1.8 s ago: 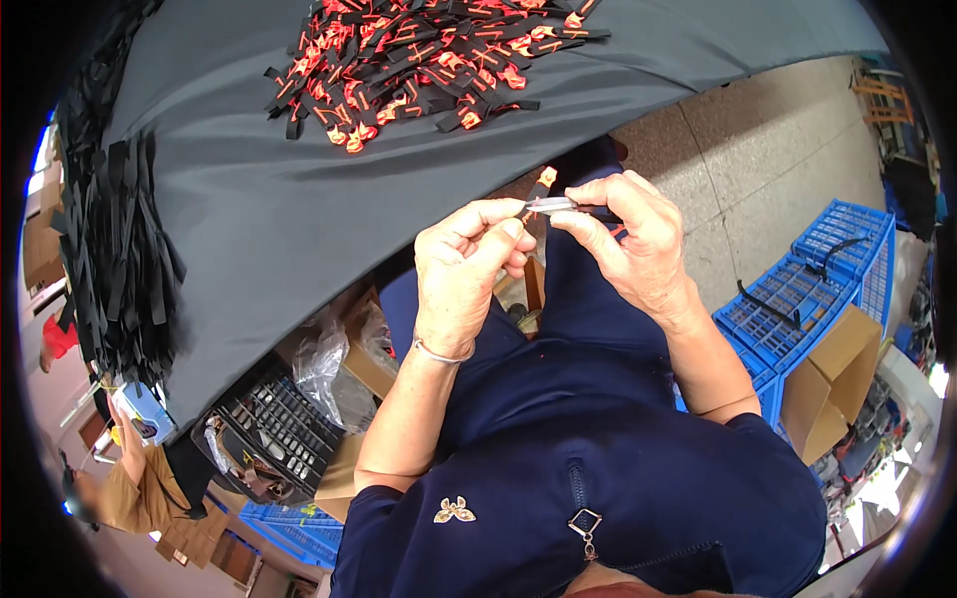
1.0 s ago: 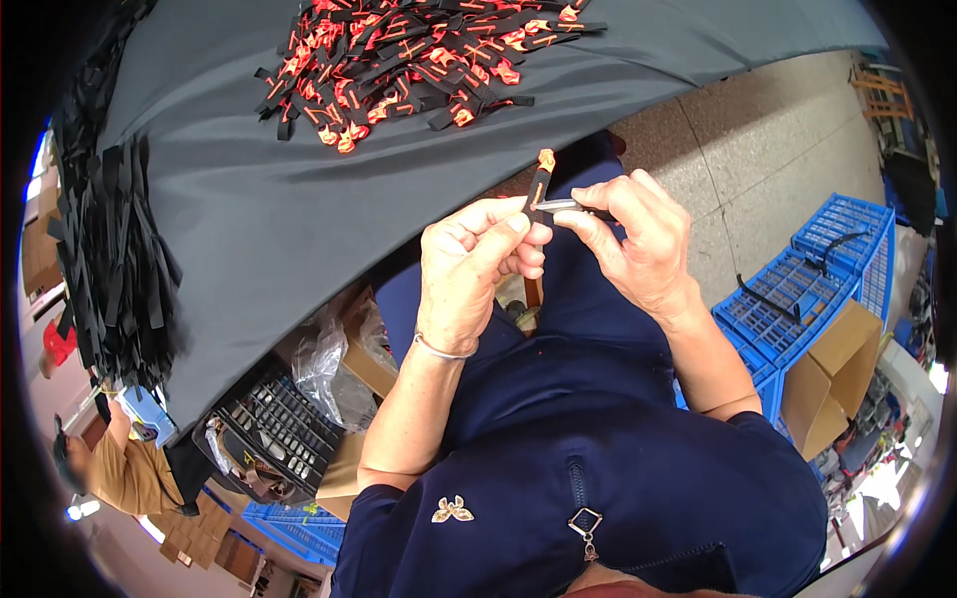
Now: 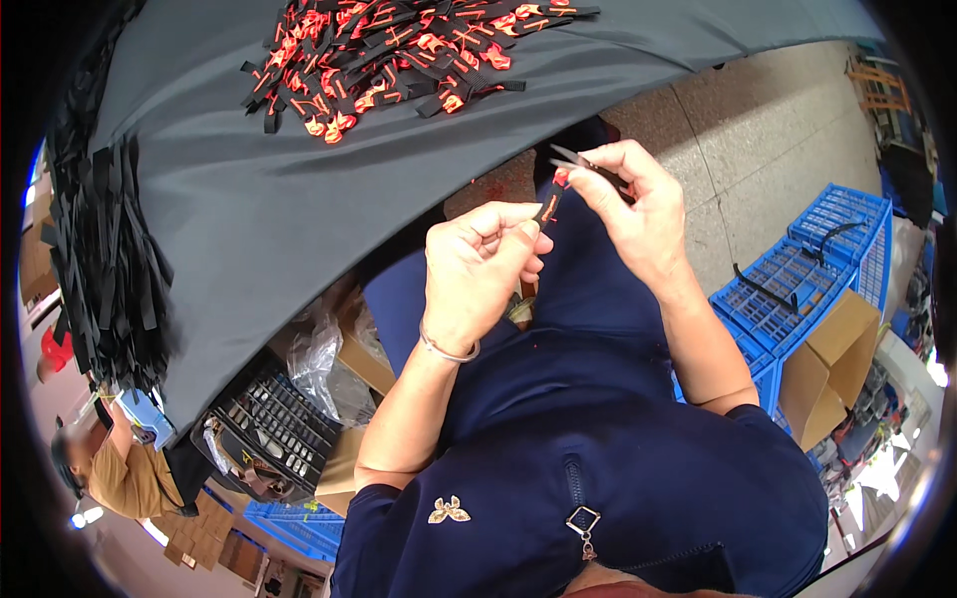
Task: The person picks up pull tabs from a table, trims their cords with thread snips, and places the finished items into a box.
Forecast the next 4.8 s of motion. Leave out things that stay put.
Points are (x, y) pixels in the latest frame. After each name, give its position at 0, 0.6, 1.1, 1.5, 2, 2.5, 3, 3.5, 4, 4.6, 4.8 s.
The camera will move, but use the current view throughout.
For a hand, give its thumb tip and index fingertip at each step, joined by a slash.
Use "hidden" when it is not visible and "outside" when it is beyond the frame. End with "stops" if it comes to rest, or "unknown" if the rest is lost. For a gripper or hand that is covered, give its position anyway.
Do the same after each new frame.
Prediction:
black thread snips: (588, 167) (590, 201) (584, 233) (571, 229) (563, 227) (547, 230) (575, 197) (560, 189) (562, 210) (573, 209) (580, 202)
black and orange pull tab: (552, 200) (559, 227) (536, 208) (551, 212) (534, 209) (510, 212) (360, 321) hidden hidden hidden hidden
black and orange pull tab: hidden hidden hidden hidden hidden hidden hidden hidden hidden (457, 102) (421, 102)
left hand: (533, 226)/(543, 213) (537, 244)/(546, 231) (517, 238)/(519, 230) (523, 240)/(526, 235) (505, 246)/(512, 238) (506, 239)/(503, 238) (367, 339)/(366, 333) (366, 374)/(353, 366) (389, 196)/(384, 168) (435, 110)/(429, 95) (392, 106)/(386, 89)
right hand: (569, 179)/(584, 163) (553, 206)/(560, 176) (569, 244)/(595, 221) (563, 241)/(587, 224) (548, 238)/(571, 220) (540, 237)/(558, 225) (563, 207)/(564, 195) (560, 202)/(558, 187) (540, 219)/(548, 204) (555, 216)/(563, 203) (562, 211)/(570, 198)

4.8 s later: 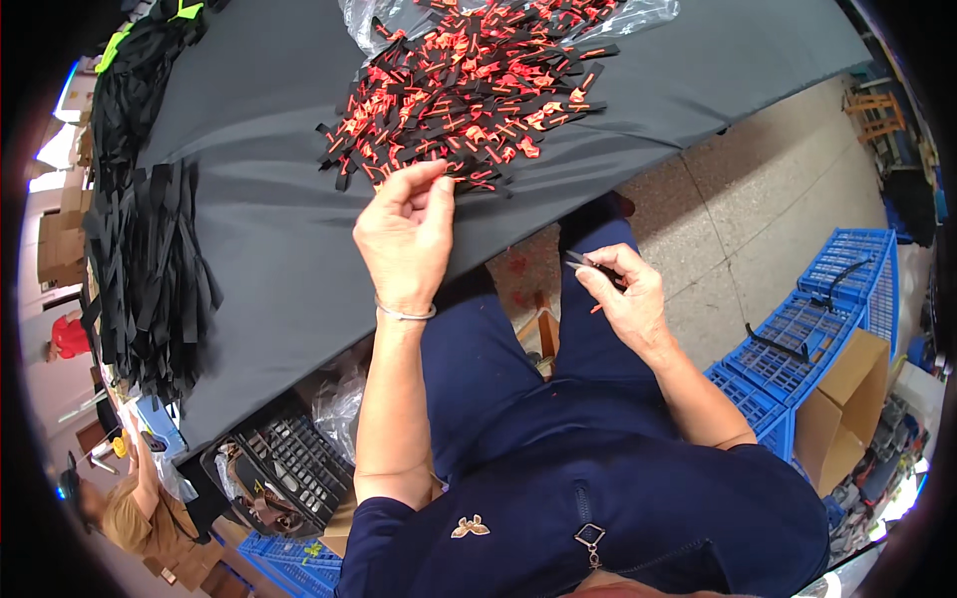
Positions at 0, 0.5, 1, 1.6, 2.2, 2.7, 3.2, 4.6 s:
black thread snips: (597, 268) (559, 230) (578, 254) (593, 260) (592, 259) (602, 261) (603, 264) (594, 270)
black and orange pull tab: (470, 179) (508, 236) (547, 266) (545, 263) (548, 261) (554, 262) (571, 282) (555, 272)
left hand: (446, 180)/(442, 165) (469, 244)/(464, 226) (537, 273)/(540, 265) (531, 266)/(537, 266) (535, 265)/(545, 266) (545, 270)/(553, 269) (575, 287)/(565, 270) (547, 285)/(550, 269)
right hand: (581, 275)/(587, 264) (555, 245)/(548, 231) (558, 262)/(559, 259) (582, 271)/(603, 247) (579, 270)/(601, 250) (585, 265)/(603, 251) (583, 269)/(585, 278) (587, 276)/(598, 261)

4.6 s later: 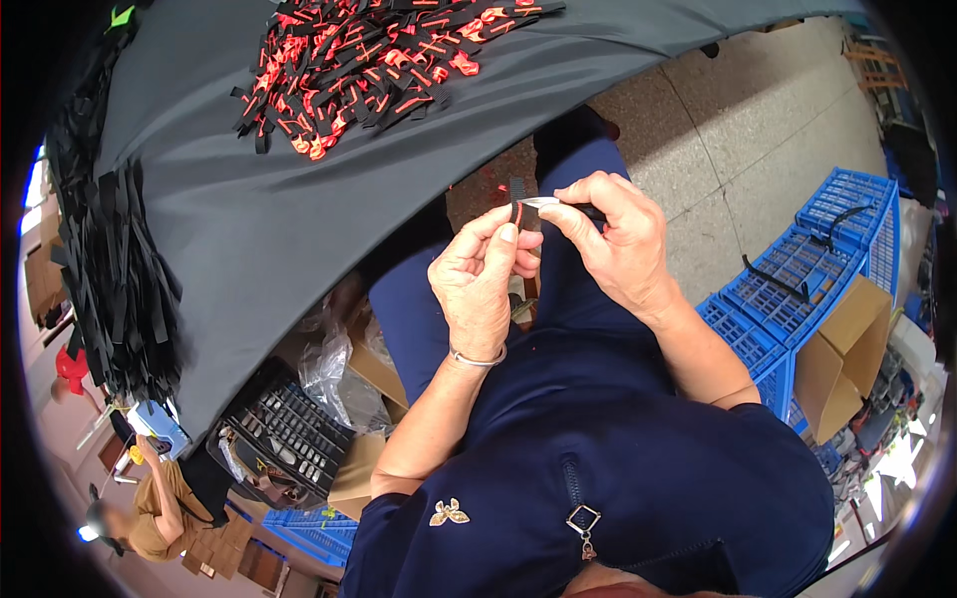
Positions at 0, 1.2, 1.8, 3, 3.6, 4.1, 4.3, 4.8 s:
black thread snips: (565, 205) (553, 178) (563, 196) (532, 211) (535, 217) (575, 184) (567, 190) (564, 201)
black and orange pull tab: hidden hidden hidden (467, 196) (505, 202) (529, 222) (521, 227) (514, 202)
left hand: (509, 226)/(512, 206) (384, 396)/(371, 397) (342, 200)/(343, 176) (432, 231)/(450, 213) (469, 233)/(489, 219) (500, 242)/(516, 227) (526, 241)/(525, 223) (499, 227)/(513, 211)
right hand: (557, 212)/(568, 194) (552, 192)/(551, 175) (550, 205)/(555, 196) (517, 231)/(534, 193) (531, 226)/(549, 210) (534, 200)/(545, 209) (527, 209)/(541, 212) (555, 215)/(574, 187)

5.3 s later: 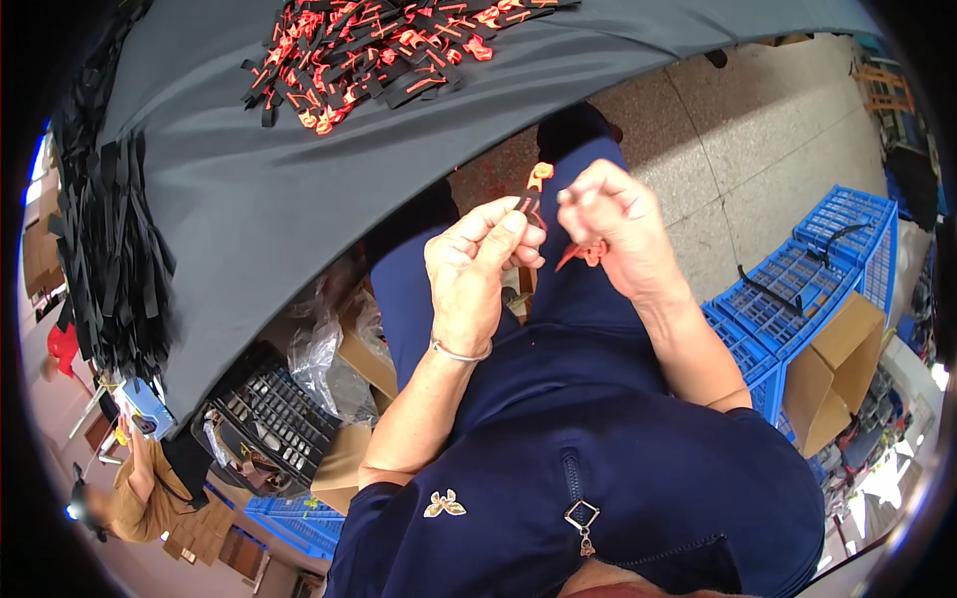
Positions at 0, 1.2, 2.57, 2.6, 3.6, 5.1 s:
black thread snips: (576, 203) (579, 166) (563, 210) (564, 209) (562, 180) (577, 179)
black and orange pull tab: (531, 196) (552, 221) (541, 201) (541, 200) hidden hidden
left hand: (511, 213)/(524, 201) (543, 237)/(542, 224) (516, 215)/(527, 215) (516, 215)/(527, 216) (388, 375)/(390, 371) (321, 84)/(326, 77)
right hand: (582, 196)/(573, 198) (544, 186)/(548, 192) (561, 216)/(580, 205) (562, 215)/(580, 203) (557, 187)/(561, 180) (559, 181)/(572, 173)

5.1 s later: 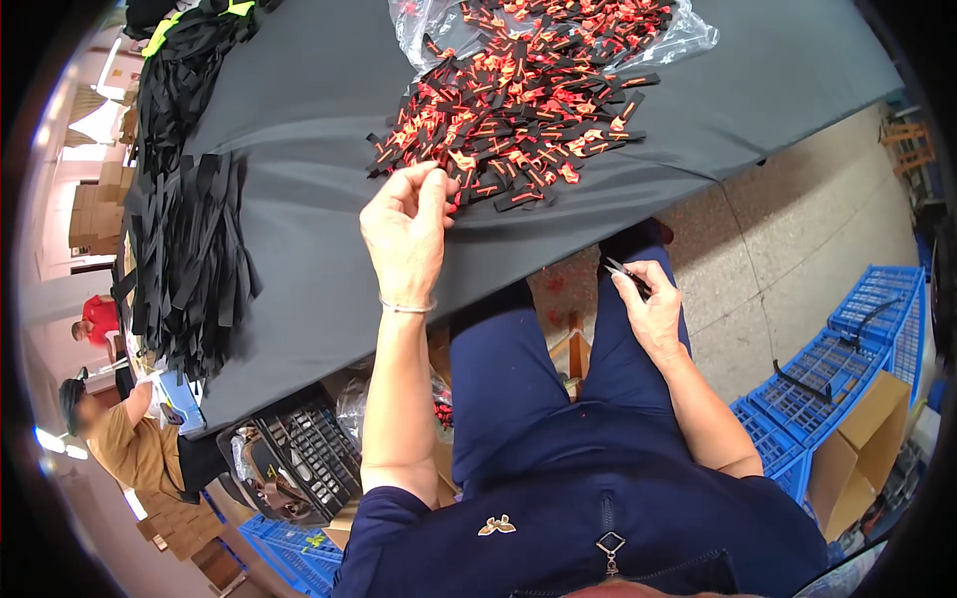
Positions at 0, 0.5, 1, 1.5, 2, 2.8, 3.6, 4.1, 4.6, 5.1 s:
black thread snips: (631, 278) (605, 284) (615, 316) (608, 319) (607, 317) (605, 321) (609, 303) (608, 321) (625, 326) (601, 312)
black and orange pull tab: (446, 167) (579, 311) (579, 310) (581, 313) (584, 315) (575, 308) (585, 325) (577, 311) (561, 311) (570, 311)
left hand: (440, 172)/(442, 166) (565, 320)/(573, 318) (568, 327)/(576, 325) (570, 327)/(576, 327) (574, 324)/(576, 325) (560, 322)/(567, 325) (574, 339)/(575, 327) (565, 330)/(572, 324) (553, 324)/(553, 318) (556, 325)/(567, 320)
right hand: (616, 279)/(627, 273) (586, 291)/(602, 259) (608, 326)/(628, 309) (600, 328)/(613, 312) (595, 327)/(606, 313) (599, 332)/(616, 312) (590, 307)/(589, 309) (585, 327)/(592, 322) (598, 330)/(600, 335) (598, 324)/(611, 304)

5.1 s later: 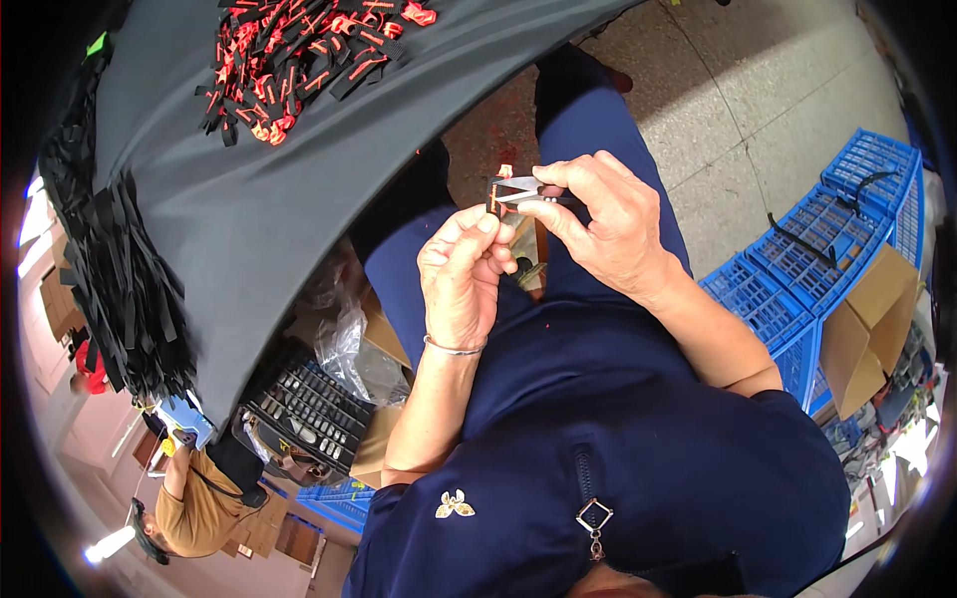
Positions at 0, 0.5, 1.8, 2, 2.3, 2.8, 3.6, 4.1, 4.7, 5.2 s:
black thread snips: (538, 190) (541, 193) (548, 208) (550, 207) (549, 208) (552, 162) (556, 132) (560, 144) (564, 147) (572, 142)
black and orange pull tab: (496, 196) (501, 203) (513, 202) (514, 201) (513, 197) (502, 216) (418, 357) hidden hidden hidden
black and orange pull tab: hidden hidden hidden hidden hidden hidden hidden hidden (283, 121) (223, 144)
left hand: (481, 219)/(496, 208) (486, 223)/(500, 207) (503, 224)/(520, 218) (505, 223)/(521, 216) (505, 222)/(519, 213) (498, 237)/(507, 230) (417, 363)/(413, 362) (366, 295)/(358, 286) (293, 120)/(279, 117) (219, 161)/(224, 154)
right hand: (538, 205)/(549, 177) (544, 208)/(552, 181) (551, 217)/(562, 195) (554, 217)/(564, 197) (551, 214)/(567, 201) (548, 166)/(550, 157) (554, 142)/(551, 131) (560, 150)/(562, 141) stops

